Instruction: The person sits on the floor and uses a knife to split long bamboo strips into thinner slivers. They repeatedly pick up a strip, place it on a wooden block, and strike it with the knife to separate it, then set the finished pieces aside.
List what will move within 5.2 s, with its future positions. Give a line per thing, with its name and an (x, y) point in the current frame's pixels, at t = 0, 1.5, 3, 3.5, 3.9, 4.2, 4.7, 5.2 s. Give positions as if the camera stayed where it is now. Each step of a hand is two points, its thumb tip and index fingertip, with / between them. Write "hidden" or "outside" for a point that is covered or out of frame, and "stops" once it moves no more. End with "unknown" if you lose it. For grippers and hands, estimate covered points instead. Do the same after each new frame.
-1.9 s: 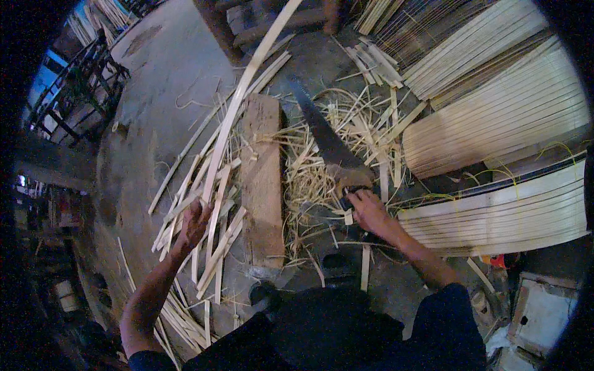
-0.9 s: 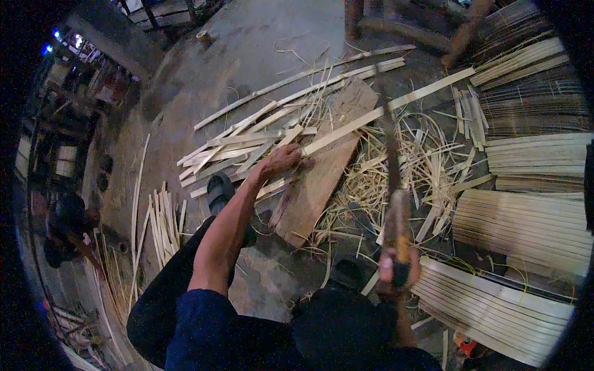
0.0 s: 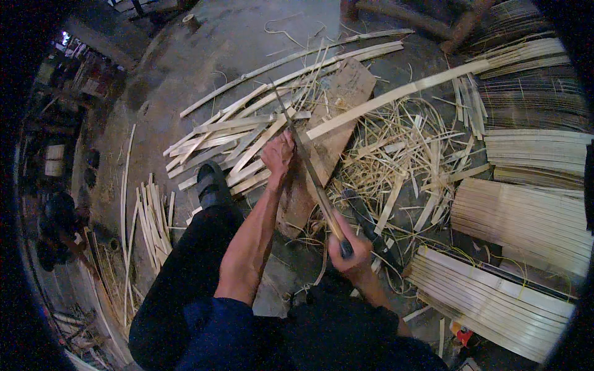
hand saw: (317, 185) (432, 188) (369, 149) stops
long bamboo strip: (371, 106) (382, 122) (297, 156) (277, 188) (271, 186) (278, 185) (269, 188) (261, 190)
short bamboo strip: hidden hidden (206, 143) (212, 143) (230, 162) (253, 171) (236, 167) (228, 199)
short bamboo piece: (251, 171) (182, 123) (175, 266) stops
left hand: (287, 129)/(284, 141) (242, 51)/(242, 74) (225, 159)/(235, 150) (196, 212)/(193, 211) (195, 209)/(187, 210) (194, 210)/(186, 208) (193, 212)/(187, 210) (188, 213)/(187, 209)
right hand: (332, 238)/(338, 213) (420, 225)/(434, 209) (280, 158)/(272, 149) (273, 139)/(268, 130) (288, 160)/(283, 153) (309, 111)/(305, 100) (291, 168)/(283, 157) (270, 189)/(262, 180)

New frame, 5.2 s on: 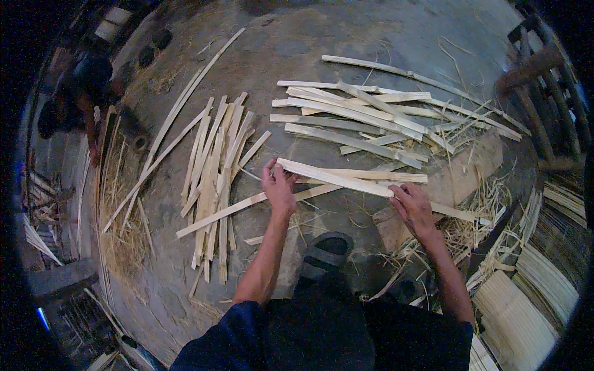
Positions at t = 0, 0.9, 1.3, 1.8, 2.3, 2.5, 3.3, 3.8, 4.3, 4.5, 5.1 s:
hand saw: (499, 229) (499, 229) (499, 229) (499, 229) (479, 250) (478, 245) (458, 229) (448, 229) (456, 190) (434, 237) (450, 208)
long bamboo strip: (371, 189) (397, 194) (420, 194) (455, 186) (462, 175) (452, 184) (441, 183) (440, 165) (437, 162) (444, 163) (412, 177)
short bamboo strip: (334, 178) (353, 184) (373, 184) hidden hidden hidden hidden hidden hidden hidden hidden
left hand: (279, 166)/(276, 159) (278, 167)/(274, 163) (312, 166)/(303, 147) (424, 197)/(426, 182) (438, 177)/(420, 166) (438, 185)/(424, 172) (436, 183)/(429, 174) (428, 168)/(426, 159) (425, 153)/(422, 154) (428, 149)/(424, 145) (432, 167)/(425, 163)
right hand: (395, 201)/(395, 189) (423, 203)/(427, 198) (432, 197)/(441, 194) (433, 185)/(443, 172) (432, 287)/(442, 279) (426, 282)/(442, 272) (441, 280)/(455, 264) (431, 292)/(446, 275) (441, 254)/(458, 235) (430, 305)/(432, 289) (443, 273)/(459, 257)

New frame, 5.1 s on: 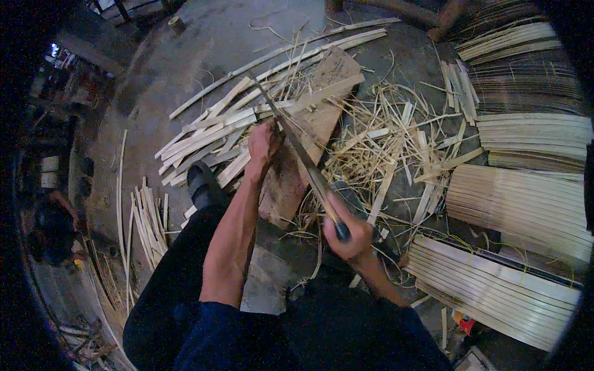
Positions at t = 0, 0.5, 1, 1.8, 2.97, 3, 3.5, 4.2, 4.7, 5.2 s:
hand saw: (303, 156) (395, 123) (389, 127) stops
long bamboo strip: (243, 160) (228, 151) (250, 113) (231, 144) (220, 164) stops
short bamboo strip: hidden hidden hidden hidden (188, 142) (188, 142) (204, 155) (207, 206) (226, 200) (226, 200)
long bamboo strip: (286, 67) (286, 67) (286, 67) (286, 67) (272, 164) (278, 174) (269, 190) (279, 189) (295, 184) (299, 180)
small bamboo offcut: (325, 94) (325, 94) (320, 92) (478, 97) hidden hidden hidden hidden hidden hidden
left hand: (283, 132)/(278, 134) (282, 135)/(275, 126) (222, 142)/(223, 125) (198, 163)/(195, 153) (182, 202)/(181, 202) (191, 208)/(189, 209) (186, 213)/(176, 212) (183, 219)/(185, 216) (183, 216)/(184, 216) (179, 215)/(176, 216)
right hand: (329, 220)/(336, 194) (402, 180)/(413, 162) (349, 103)/(348, 90) (474, 126)/(480, 120) (248, 129)/(243, 119) (239, 133)/(234, 124) (259, 144)/(256, 136) (246, 199)/(236, 190) (277, 170)/(278, 162) (280, 180)/(296, 176)

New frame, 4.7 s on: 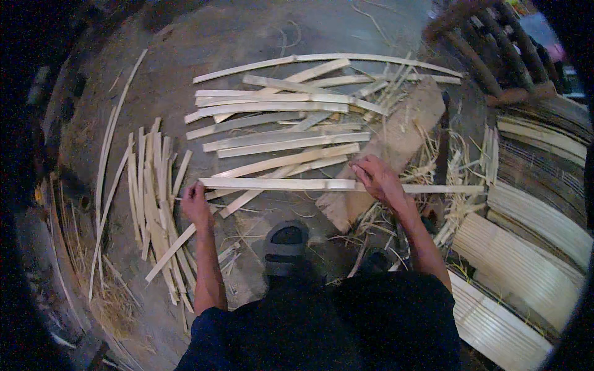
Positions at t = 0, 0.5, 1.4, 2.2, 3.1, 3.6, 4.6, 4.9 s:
hand saw: (441, 167) (441, 167) (441, 167) (438, 172) (403, 195) (398, 209) (402, 193) (419, 202)
short bamboo strip: (278, 185) (277, 184) (321, 163) hidden hidden hidden hidden hidden
long bamboo strip: (348, 185) (355, 183) (425, 135) (431, 134) (425, 138) (427, 134) (429, 138) (450, 143)
left hand: (200, 184)/(200, 183) (197, 183)/(192, 182) (339, 160)/(329, 152) (370, 152)/(352, 144) (366, 138)/(355, 141) (355, 134)/(350, 132) (362, 128)/(350, 131) (362, 129)/(355, 118)
right hand: (355, 173)/(353, 164) (351, 183)/(361, 182) (368, 177)/(379, 164) (426, 227)/(433, 220) (399, 253)/(417, 232) (394, 277)/(404, 258) (400, 236)/(405, 216) (415, 249)/(419, 229)

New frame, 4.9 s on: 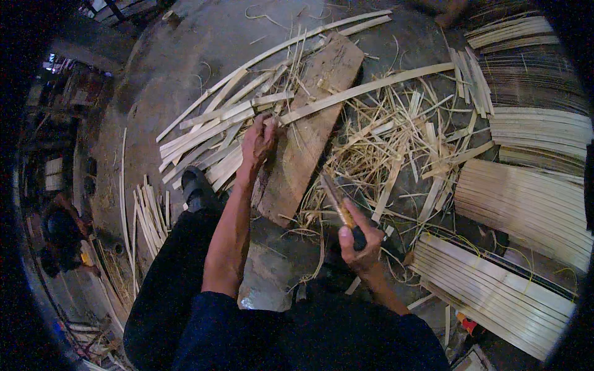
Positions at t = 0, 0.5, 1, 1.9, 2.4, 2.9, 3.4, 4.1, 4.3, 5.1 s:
hand saw: (320, 172) (319, 170) (454, 186) (393, 163) stops
short bamboo strip: hidden hidden hidden (249, 217) (234, 186) (222, 194) (221, 195) (222, 195) (211, 202) hidden
long bamboo strip: (367, 88) (367, 88) (374, 83) (252, 163) (227, 180) (237, 179) (238, 177) (251, 166) (259, 160) (268, 149)
short bamboo piece: (227, 169) (182, 121) hidden hidden hidden hidden hidden hidden hidden hidden
left hand: (274, 122)/(269, 115) (195, 103)/(195, 105) (314, 109)/(309, 98) (199, 206)/(198, 193) (187, 219)/(181, 218) (199, 220)/(200, 217) (201, 216)/(201, 217) (199, 212)/(190, 212) (241, 192)/(230, 171) (244, 188)/(236, 174)
right hand: (345, 229)/(350, 203) (337, 220)/(343, 196) (429, 240)/(446, 225) (314, 214)/(303, 206) (290, 177)/(270, 169) (268, 168)/(250, 162) (263, 167)/(247, 163) (264, 174)/(254, 166) (261, 179)/(250, 169) (273, 144)/(281, 141)

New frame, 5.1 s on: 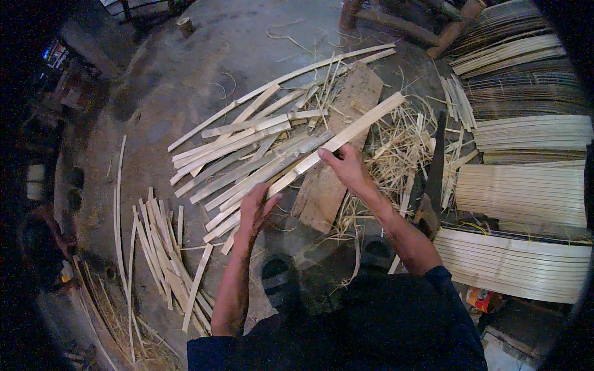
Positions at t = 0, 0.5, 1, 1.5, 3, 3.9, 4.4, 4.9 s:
hand saw: (434, 176) (434, 176) (434, 176) (440, 174) (365, 146) (375, 158) (421, 159) (426, 164)
long bamboo strip: (316, 158) (331, 139) (338, 142) (337, 148) (323, 155) (318, 153) (303, 171) (360, 103)
left hand: (280, 199)/(270, 185) (318, 178)/(310, 146) (332, 155)/(324, 150) (345, 155)/(330, 154) (329, 139)/(323, 153) (329, 134)/(323, 144) (351, 153)/(339, 146) (393, 29)/(378, 38)
right hand: (320, 153)/(323, 152) (331, 145)/(333, 143) (344, 142)/(345, 143) (410, 240)/(417, 217) (386, 208)/(389, 185) (394, 198)/(397, 177) (416, 212)/(428, 193) (362, 189)/(363, 177)

